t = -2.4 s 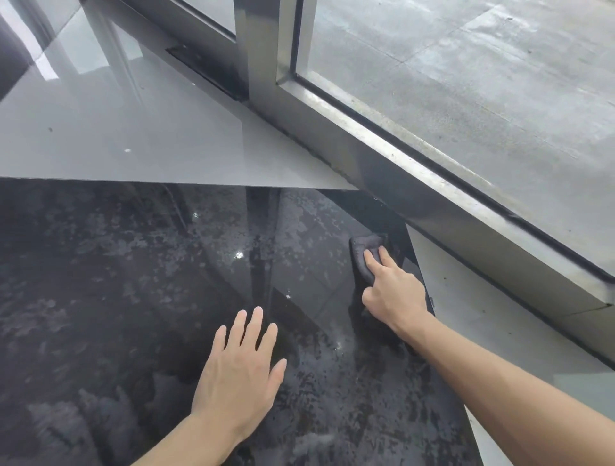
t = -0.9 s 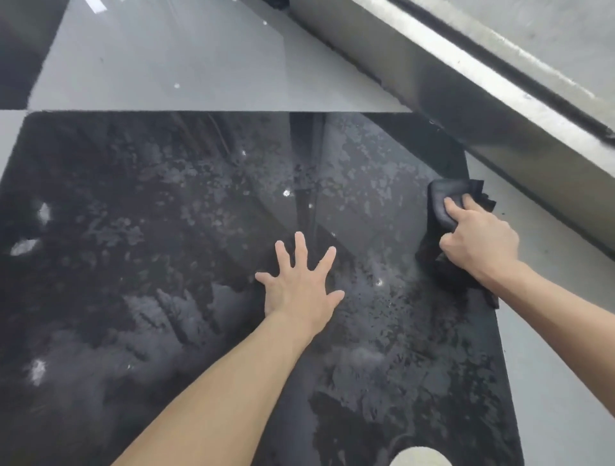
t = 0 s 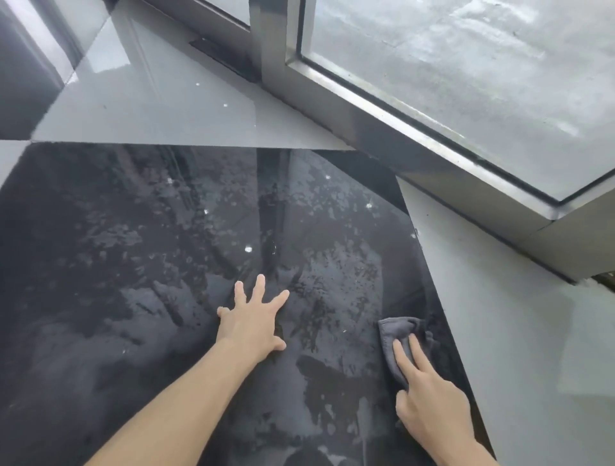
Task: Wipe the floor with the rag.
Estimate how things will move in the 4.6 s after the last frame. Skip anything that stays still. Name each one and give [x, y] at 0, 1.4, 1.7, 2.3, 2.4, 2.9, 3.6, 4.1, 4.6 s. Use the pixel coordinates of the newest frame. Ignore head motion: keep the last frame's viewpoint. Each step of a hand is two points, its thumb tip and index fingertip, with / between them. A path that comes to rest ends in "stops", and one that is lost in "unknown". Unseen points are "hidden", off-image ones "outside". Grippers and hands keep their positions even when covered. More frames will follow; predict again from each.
dark gray folded rag: [402, 342] [379, 298] [373, 303] [359, 248] [357, 263] [351, 305] [320, 266] [308, 313] [284, 259]
left hand: [281, 340]/[286, 286] [293, 358]/[285, 303] [293, 362]/[280, 304] [289, 360]/[280, 303] [289, 360]/[281, 304] [285, 358]/[278, 304] [270, 360]/[272, 310] [223, 366]/[218, 313] [177, 370]/[170, 323]
right hand: [402, 388]/[393, 335] [383, 335]/[370, 293] [381, 343]/[366, 301] [360, 274]/[352, 244] [361, 295]/[348, 260] [361, 345]/[341, 302] [329, 299]/[313, 267] [320, 353]/[299, 311] [288, 291]/[275, 261]

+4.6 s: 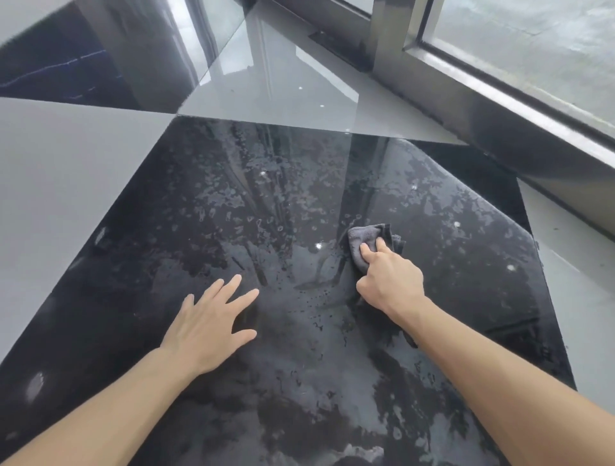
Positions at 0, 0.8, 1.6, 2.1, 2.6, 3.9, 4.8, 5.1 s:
dark gray folded rag: [372, 245] [350, 291] [320, 298] [299, 267] [285, 266] [245, 282] [202, 244] [197, 282]
left hand: [257, 324]/[257, 281] [245, 336]/[247, 294] [241, 322]/[241, 282] [232, 321]/[225, 284] [229, 319]/[222, 279] [159, 314]/[135, 286] [119, 333]/[113, 302] [116, 336]/[109, 303]
right hand: [371, 278]/[361, 246] [354, 336]/[339, 288] [325, 345]/[311, 296] [307, 302]/[291, 265] [297, 303]/[277, 264] [261, 321]/[237, 284] [206, 274]/[194, 246] [208, 320]/[187, 280]

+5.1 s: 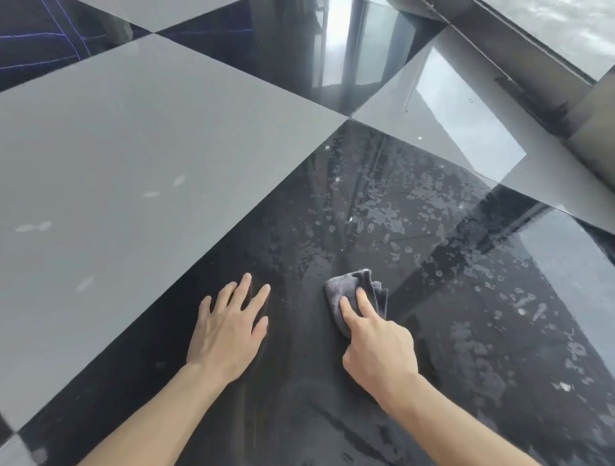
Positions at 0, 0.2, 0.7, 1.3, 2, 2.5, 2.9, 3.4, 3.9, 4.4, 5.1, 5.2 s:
dark gray folded rag: [353, 296] [343, 330] [321, 283] [305, 271] [278, 260] [255, 217] [249, 274] [239, 339] [252, 287] [233, 237] [207, 339] [214, 351]
left hand: [264, 314]/[265, 279] [258, 311]/[256, 276] [238, 305]/[219, 275] [237, 307]/[223, 280] [198, 301]/[186, 280] [199, 301]/[188, 279] [194, 305]/[187, 289] [99, 393]/[133, 346] [100, 392]/[105, 364] [94, 397]/[105, 360] [162, 401]/[163, 361] [178, 397]/[173, 348]
right hand: [354, 340]/[341, 288] [338, 417]/[329, 345] [319, 324]/[311, 275] [306, 312]/[293, 267] [280, 300]/[268, 257] [258, 244]/[252, 223] [256, 316]/[240, 278] [250, 390]/[229, 335] [264, 327]/[242, 283] [240, 269]/[226, 235] [219, 387]/[195, 334] [224, 414]/[204, 353]

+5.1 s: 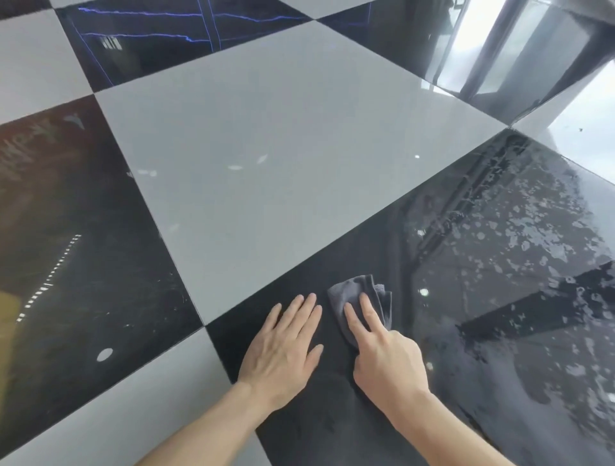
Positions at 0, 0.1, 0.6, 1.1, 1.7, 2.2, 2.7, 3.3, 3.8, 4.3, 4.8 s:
dark gray folded rag: [357, 303] [361, 316] [348, 264] [331, 290] [317, 323] [302, 281] [295, 378] [265, 297] [269, 383] [236, 337] [258, 371]
left hand: [319, 341]/[314, 309] [331, 343]/[324, 301] [237, 340]/[228, 317] [228, 335]/[216, 318] [226, 331]/[217, 316] [223, 334]/[220, 317] [224, 331]/[219, 318] [196, 340]/[204, 319] [208, 353]/[217, 327] [182, 361]/[199, 326] [184, 372]/[198, 327]
right hand: [362, 348]/[347, 295] [365, 372]/[352, 314] [352, 302]/[340, 258] [333, 335]/[321, 285] [320, 367]/[308, 313] [306, 319]/[294, 281] outside/[287, 414] [267, 338]/[258, 292] [266, 465]/[255, 384] [236, 387]/[225, 332] [265, 434]/[248, 364]

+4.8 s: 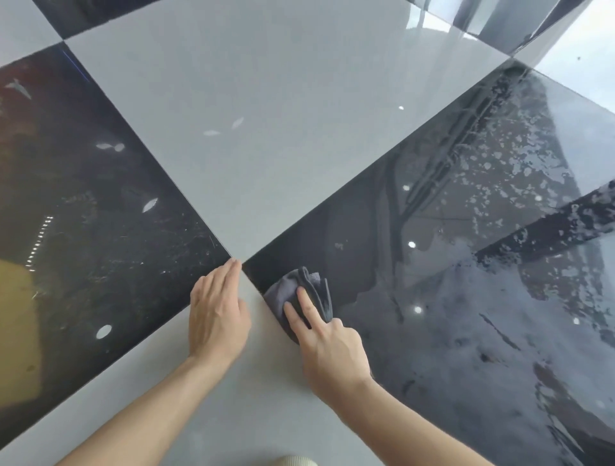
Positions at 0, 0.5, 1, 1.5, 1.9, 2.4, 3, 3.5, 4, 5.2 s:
dark gray folded rag: [298, 298] [343, 342] [395, 245] [394, 318] [411, 286] [442, 237] [448, 285] [467, 226] [479, 319] [547, 359]
left hand: [228, 307]/[235, 267] [287, 305]/[307, 276] [298, 310]/[320, 290] [333, 295]/[349, 286] [350, 307]/[358, 293] [361, 303]/[362, 294] [375, 298]/[376, 283] [371, 298]/[374, 284] [402, 309]/[416, 288] [424, 319]/[414, 303]
right hand: [311, 348]/[289, 292] [356, 437]/[335, 370] [396, 283]/[385, 241] [402, 407]/[386, 341] [407, 330]/[401, 281] [439, 271]/[431, 231] [444, 330]/[436, 278] [455, 258]/[453, 221] [475, 393]/[465, 325] [573, 453]/[531, 371]

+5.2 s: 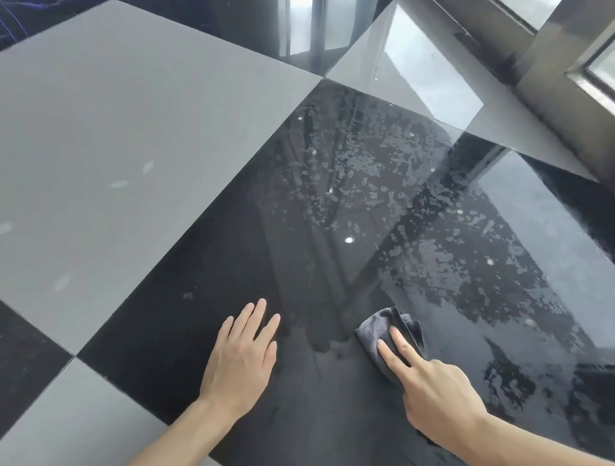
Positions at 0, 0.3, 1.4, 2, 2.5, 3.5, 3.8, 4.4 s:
dark gray folded rag: [388, 335] [386, 310] [451, 340] [467, 330] [470, 428] [540, 431] [548, 434] [569, 351]
left hand: [270, 343]/[271, 326] [271, 343]/[269, 327] [331, 354]/[324, 337] [366, 336]/[364, 320] [419, 359]/[433, 330] [439, 389]/[461, 366] [395, 414]/[419, 388] [440, 415]/[445, 386]
right hand: [417, 414]/[380, 351] [397, 356]/[374, 307] [459, 395]/[440, 339] [470, 374]/[457, 323] outside/[453, 414] outside/[527, 420] outside/[533, 420] [554, 385]/[559, 340]

